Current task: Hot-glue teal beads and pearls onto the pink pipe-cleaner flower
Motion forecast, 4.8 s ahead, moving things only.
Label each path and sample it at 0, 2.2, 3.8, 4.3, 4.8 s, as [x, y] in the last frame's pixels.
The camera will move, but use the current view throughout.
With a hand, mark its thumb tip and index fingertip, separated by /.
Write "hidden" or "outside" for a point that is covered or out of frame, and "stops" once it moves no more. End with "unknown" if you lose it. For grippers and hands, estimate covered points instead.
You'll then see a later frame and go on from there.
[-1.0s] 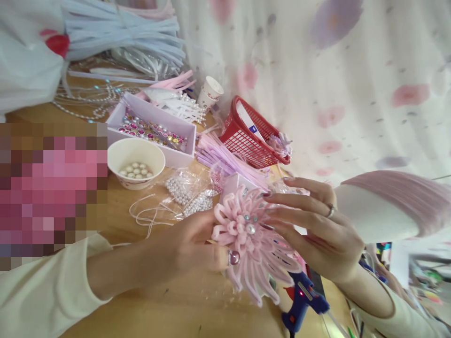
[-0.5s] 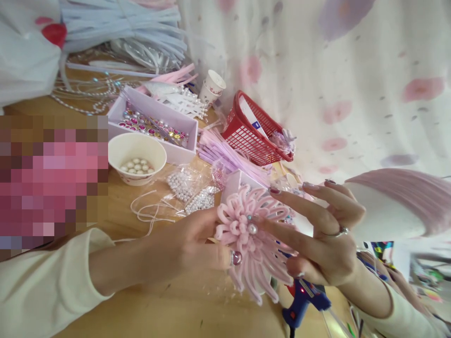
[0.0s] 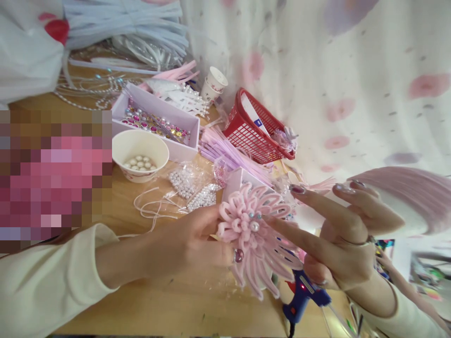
pink pipe-cleaner flower: [254, 235] [250, 210] [252, 211] [251, 215] [250, 218]
blue hot glue gun: [304, 290] [356, 322] [300, 278] [363, 311] hidden
left hand: [247, 256]/[265, 241] [239, 246]/[251, 203] [235, 242]/[250, 204] unknown
right hand: [303, 270]/[263, 227] [310, 292]/[307, 281] [274, 263]/[284, 268] [345, 289]/[330, 291] unknown

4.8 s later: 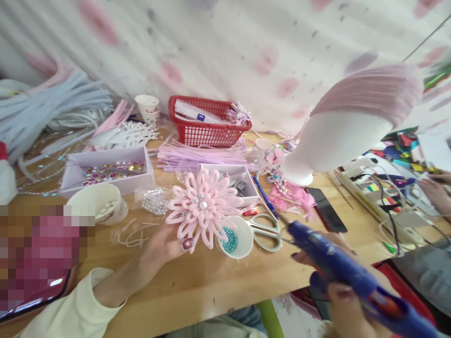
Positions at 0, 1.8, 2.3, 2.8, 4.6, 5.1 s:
blue hot glue gun: hidden [333, 234] [311, 242] [291, 256] stops

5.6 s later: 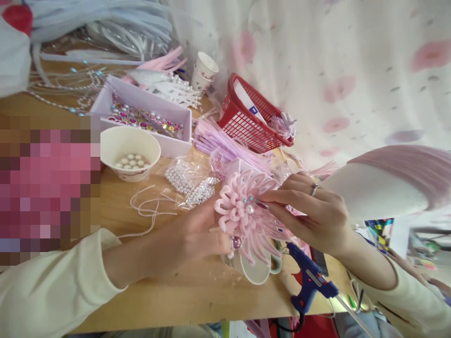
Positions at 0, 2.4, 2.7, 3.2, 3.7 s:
small teal bead: [256, 199] [258, 208] [262, 213] stops
right hand: [266, 202]/[259, 201] [287, 269]/[262, 224] [279, 263]/[263, 225] [272, 250]/[265, 228] [282, 264]/[270, 236]

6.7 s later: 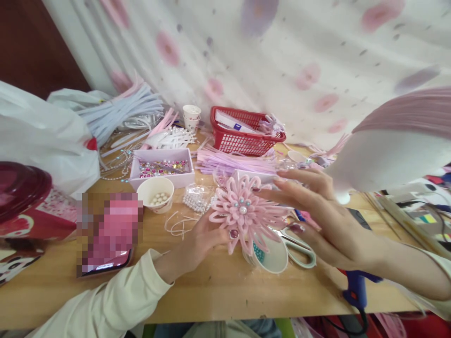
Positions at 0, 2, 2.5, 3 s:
pink pipe-cleaner flower: [243, 211] [233, 196] [236, 198] [240, 203]
left hand: [241, 233]/[241, 217] [231, 214]/[231, 205] [235, 216]/[232, 207] [243, 222]/[236, 213]

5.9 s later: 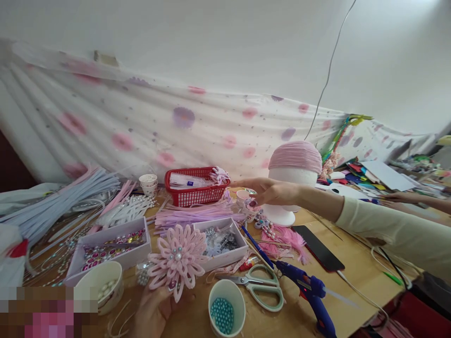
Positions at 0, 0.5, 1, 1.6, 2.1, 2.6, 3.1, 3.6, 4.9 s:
pink pipe-cleaner flower: [178, 257] [179, 258] [180, 259] [182, 260] [181, 261] [182, 260] [184, 259] hidden [191, 260]
blue hot glue gun: [306, 284] [306, 284] [306, 284] [306, 284] [306, 284] [306, 284] [300, 283] [285, 289] [233, 277]
left hand: [179, 280]/[174, 259] [180, 285]/[170, 276] [182, 284]/[177, 260] [179, 284]/[177, 261] [179, 289]/[179, 267] [176, 280]/[179, 274] [182, 279]/[178, 276] unknown
right hand: [252, 205]/[236, 187] [242, 189]/[242, 198] [240, 208]/[249, 203] [260, 199]/[256, 192] [273, 183]/[252, 193] [353, 232]/[356, 267] [288, 289]/[292, 293] [271, 299]/[267, 288] [227, 283]/[235, 279]

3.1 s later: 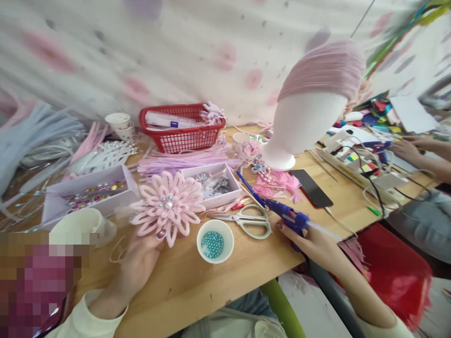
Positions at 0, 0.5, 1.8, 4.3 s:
blue hot glue gun: [291, 220] [274, 233] [213, 223] [282, 217]
right hand: [278, 224]/[280, 226] [262, 239]/[258, 228] [216, 225]/[224, 222] [236, 231]/[236, 247]

